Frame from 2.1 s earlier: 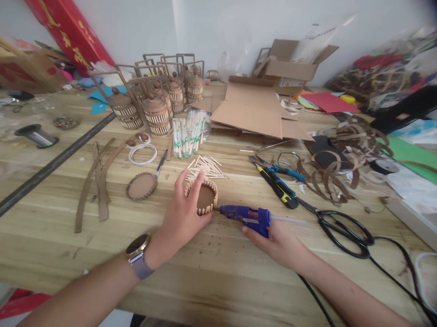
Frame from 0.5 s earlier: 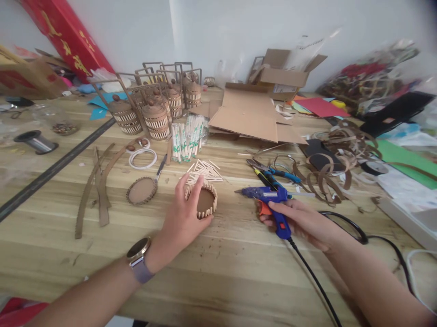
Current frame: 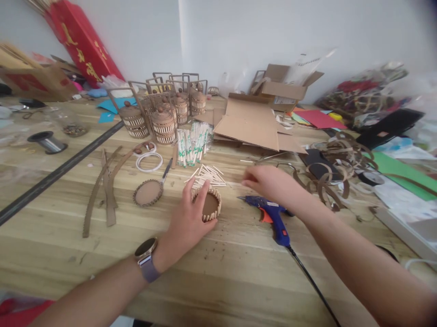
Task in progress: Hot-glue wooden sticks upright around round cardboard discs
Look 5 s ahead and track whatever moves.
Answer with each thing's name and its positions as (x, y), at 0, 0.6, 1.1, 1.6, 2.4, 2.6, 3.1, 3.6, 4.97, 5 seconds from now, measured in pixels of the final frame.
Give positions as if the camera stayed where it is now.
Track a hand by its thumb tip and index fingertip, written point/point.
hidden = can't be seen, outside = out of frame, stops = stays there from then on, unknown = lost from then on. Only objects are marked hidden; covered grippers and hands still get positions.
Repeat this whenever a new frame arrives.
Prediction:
short wooden stick: hidden (221, 168) (222, 210) (219, 212) (218, 212) (218, 213) hidden hidden hidden hidden
right hand: (244, 181)/(246, 184) (221, 169)/(222, 173) (224, 208)/(221, 216) (223, 212)/(221, 216) (220, 212)/(216, 210) (218, 215)/(214, 210) (217, 209)/(217, 212) stops

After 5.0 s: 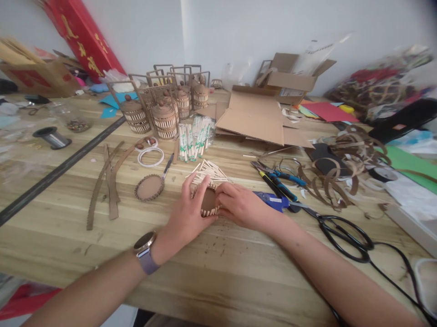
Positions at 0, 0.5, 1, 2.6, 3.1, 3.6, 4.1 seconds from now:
cardboard disc ringed with upright sticks: (208, 200) (206, 198) (206, 195) (231, 157) (235, 151) stops
black smartphone: (325, 160) (325, 160) (325, 160) (336, 149) (377, 149) (353, 149) (339, 151)
left hand: (213, 214)/(209, 176) (209, 210)/(207, 176) (207, 202)/(203, 174) (238, 170)/(236, 141) (222, 180)/(220, 151) (210, 191)/(214, 175) (237, 168)/(234, 142)
right hand: (217, 205)/(217, 208) (226, 202)/(224, 196) (311, 160)/(302, 160) (338, 145)/(341, 144) (404, 147)/(362, 130) (373, 139)/(341, 136) (372, 144)/(330, 140)

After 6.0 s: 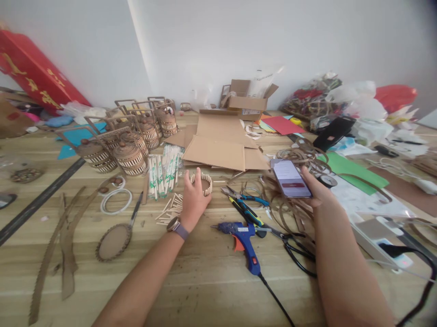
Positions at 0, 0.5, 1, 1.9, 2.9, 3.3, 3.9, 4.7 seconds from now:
black smartphone: (291, 179) (284, 183) (281, 186) stops
right hand: (295, 169)/(287, 174) (291, 172)/(283, 179) (293, 179)/(287, 177) unknown

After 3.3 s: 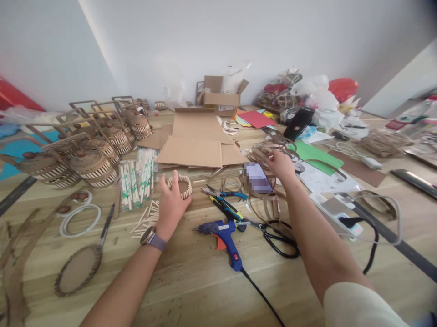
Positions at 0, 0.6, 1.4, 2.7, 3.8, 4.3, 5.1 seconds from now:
right hand: (269, 161)/(267, 157) (263, 164)/(262, 159) (266, 165)/(263, 159) (266, 167)/(262, 162) (270, 166)/(264, 161) (271, 171)/(266, 166) (276, 171)/(272, 167)

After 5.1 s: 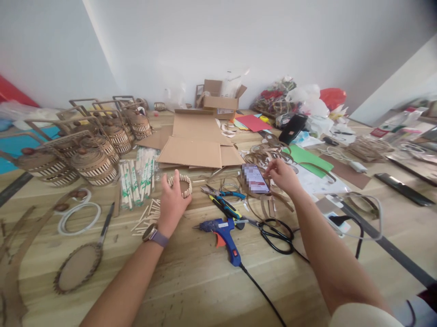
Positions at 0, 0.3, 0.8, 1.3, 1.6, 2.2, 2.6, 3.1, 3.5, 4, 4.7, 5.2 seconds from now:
cardboard disc ringed with upright sticks: (180, 187) (180, 187) (180, 188) (181, 187) (180, 188) (180, 187) (180, 187) (180, 190) (181, 191) (181, 191) (163, 221) (148, 258)
black and yellow utility knife: (226, 209) (226, 209) (226, 209) (226, 209) (226, 209) (218, 203) (218, 206) (211, 199) (221, 209) stops
blue-handled pliers: (225, 193) (225, 193) (225, 193) (225, 193) (225, 193) (225, 193) (216, 189) (207, 181) (216, 184) stops
left hand: (188, 194)/(176, 170) (188, 194)/(176, 171) (187, 194)/(177, 170) (188, 195)/(177, 170) (188, 194)/(177, 170) (188, 195)/(177, 170) (188, 195)/(177, 171) (186, 203)/(177, 176) (184, 201)/(177, 176) (184, 201)/(177, 177) (172, 235)/(153, 199) (157, 270)/(157, 240)
right hand: (272, 173)/(268, 169) (278, 179)/(276, 176) (266, 176)/(271, 174) (269, 174)/(272, 172) (271, 180)/(276, 177) (223, 207)/(229, 209) (219, 196)/(222, 197) (207, 191)/(206, 182) (189, 196)/(186, 194) (191, 197)/(187, 197) (214, 213)/(214, 209) (230, 249)/(233, 245)

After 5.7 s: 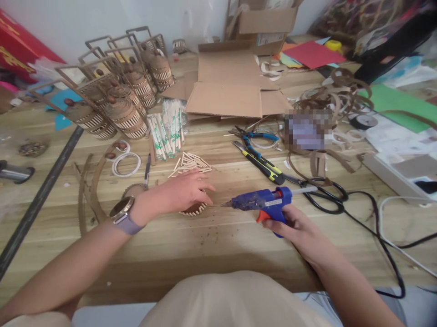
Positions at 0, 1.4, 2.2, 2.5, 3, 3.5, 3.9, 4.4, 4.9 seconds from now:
blue hot glue gun: (266, 203) (242, 212) (235, 215) (233, 219) (231, 221) (231, 222) (236, 222) (258, 198) (259, 196)
left hand: (199, 194)/(211, 205) (209, 194)/(214, 195) (209, 193)/(214, 196) (208, 193)/(214, 196) (208, 193)/(213, 196) (209, 193)/(214, 195) (208, 194)/(214, 196) (198, 204)/(203, 171) (194, 213)/(177, 178)
right hand: (263, 220)/(265, 219) (240, 218)/(241, 221) (235, 220)/(234, 221) (235, 223)/(231, 224) (235, 224)/(231, 228) (235, 223)/(231, 228) (239, 223)/(236, 227) (259, 205)/(253, 210) (227, 216)/(217, 200)

